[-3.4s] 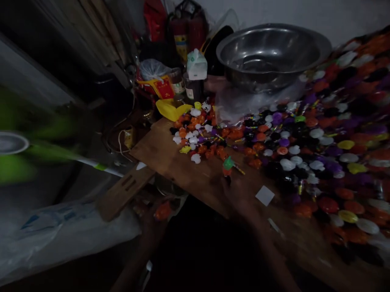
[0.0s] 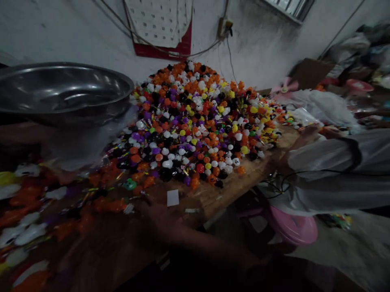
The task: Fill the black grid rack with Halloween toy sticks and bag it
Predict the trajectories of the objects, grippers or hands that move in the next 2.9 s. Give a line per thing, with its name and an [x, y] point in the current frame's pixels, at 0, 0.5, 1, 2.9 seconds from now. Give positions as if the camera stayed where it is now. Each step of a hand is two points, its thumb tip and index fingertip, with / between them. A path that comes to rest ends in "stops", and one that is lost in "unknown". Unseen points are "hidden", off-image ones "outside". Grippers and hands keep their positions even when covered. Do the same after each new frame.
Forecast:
green-headed toy stick: [130, 185] [130, 185] [130, 185] [147, 179]
right hand: [137, 219]/[129, 208] [198, 190]/[192, 186] [162, 221]/[164, 218] [159, 197]/[158, 198]

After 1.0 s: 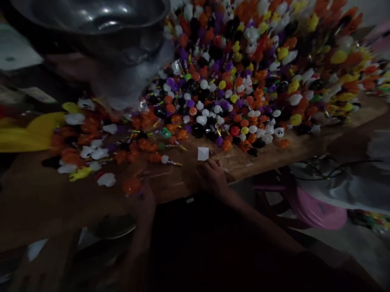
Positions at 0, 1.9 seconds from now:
green-headed toy stick: [165, 134] [183, 132]
right hand: [195, 172]/[195, 171] [194, 151]/[192, 152]

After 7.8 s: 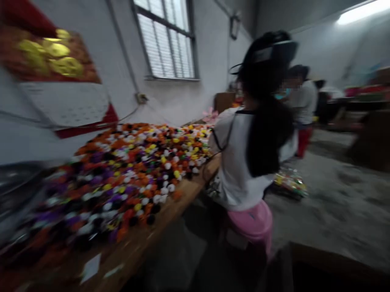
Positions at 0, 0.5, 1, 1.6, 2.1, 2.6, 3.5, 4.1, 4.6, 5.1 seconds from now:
black grid rack: hidden hidden [262, 279] outside outside outside outside outside outside outside

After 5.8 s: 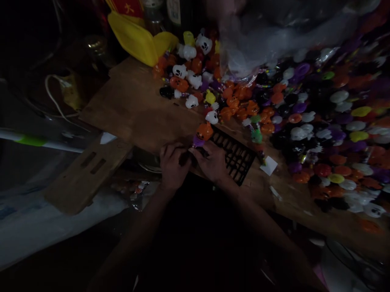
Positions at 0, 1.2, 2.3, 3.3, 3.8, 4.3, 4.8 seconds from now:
orange pumpkin stick with purple collar: [204, 132] [180, 146] [182, 147] [191, 144] [192, 146] [187, 147] [184, 148]
green-headed toy stick: [257, 135] [257, 135] [195, 134] [200, 135] [201, 134] [198, 133] [195, 132]
orange pumpkin stick with green collar: hidden [248, 113] [248, 113] [248, 113] [248, 113] [216, 120] [222, 117]
left hand: [186, 154]/[188, 152] [195, 156]/[194, 153] [192, 158]/[185, 148] [207, 139]/[207, 128] [210, 139]/[202, 120] unknown
right hand: [190, 148]/[189, 148] [264, 154]/[259, 156] [194, 145]/[193, 144] [225, 139]/[220, 135] [258, 127]/[257, 127] [216, 134]/[210, 131] [212, 131]/[209, 128]

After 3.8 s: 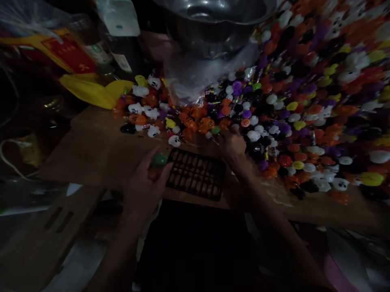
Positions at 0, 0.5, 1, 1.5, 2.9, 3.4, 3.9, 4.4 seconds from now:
black grid rack: [194, 173] [193, 173] [193, 174] [191, 173] hidden [186, 175] [188, 176] [190, 177]
orange pumpkin stick with purple collar: [154, 173] [152, 174] [151, 175] [150, 176] hidden [142, 180] [145, 177] [142, 176]
orange pumpkin stick with green collar: [207, 125] [176, 141] [182, 137] [194, 138] hidden hidden hidden hidden
yellow-headed toy stick: [171, 123] [171, 123] [171, 123] [171, 123] [171, 123] [173, 142] [181, 140] [168, 140]
right hand: [218, 136]/[219, 136] [179, 154]/[173, 152] [174, 152]/[172, 150] [205, 157]/[202, 152] [190, 133]/[190, 134] [191, 157]/[186, 150] [176, 156]/[172, 155] [163, 155]/[162, 157]

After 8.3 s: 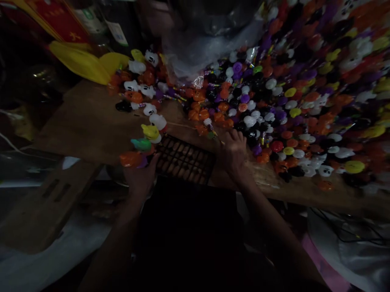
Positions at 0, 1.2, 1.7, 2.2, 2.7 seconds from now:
black grid rack: hidden [186, 158] [187, 155] [188, 153] [192, 152]
orange pumpkin stick with purple collar: hidden [143, 161] [153, 160] [155, 154] [150, 146]
green-headed toy stick: hidden [151, 145] [159, 145] [161, 140] [158, 131]
yellow-headed toy stick: hidden [157, 132] [165, 132] [166, 127] [163, 120]
white ghost stick with red collar: hidden [161, 121] [168, 120] [168, 116] [167, 112]
white skull stick with purple collar: [148, 91] [148, 91] [148, 91] [160, 84] [176, 147]
right hand: [212, 138]/[212, 138] [203, 130]/[203, 127] [177, 104]/[171, 103] [177, 96]/[173, 90] [169, 156]/[168, 156]

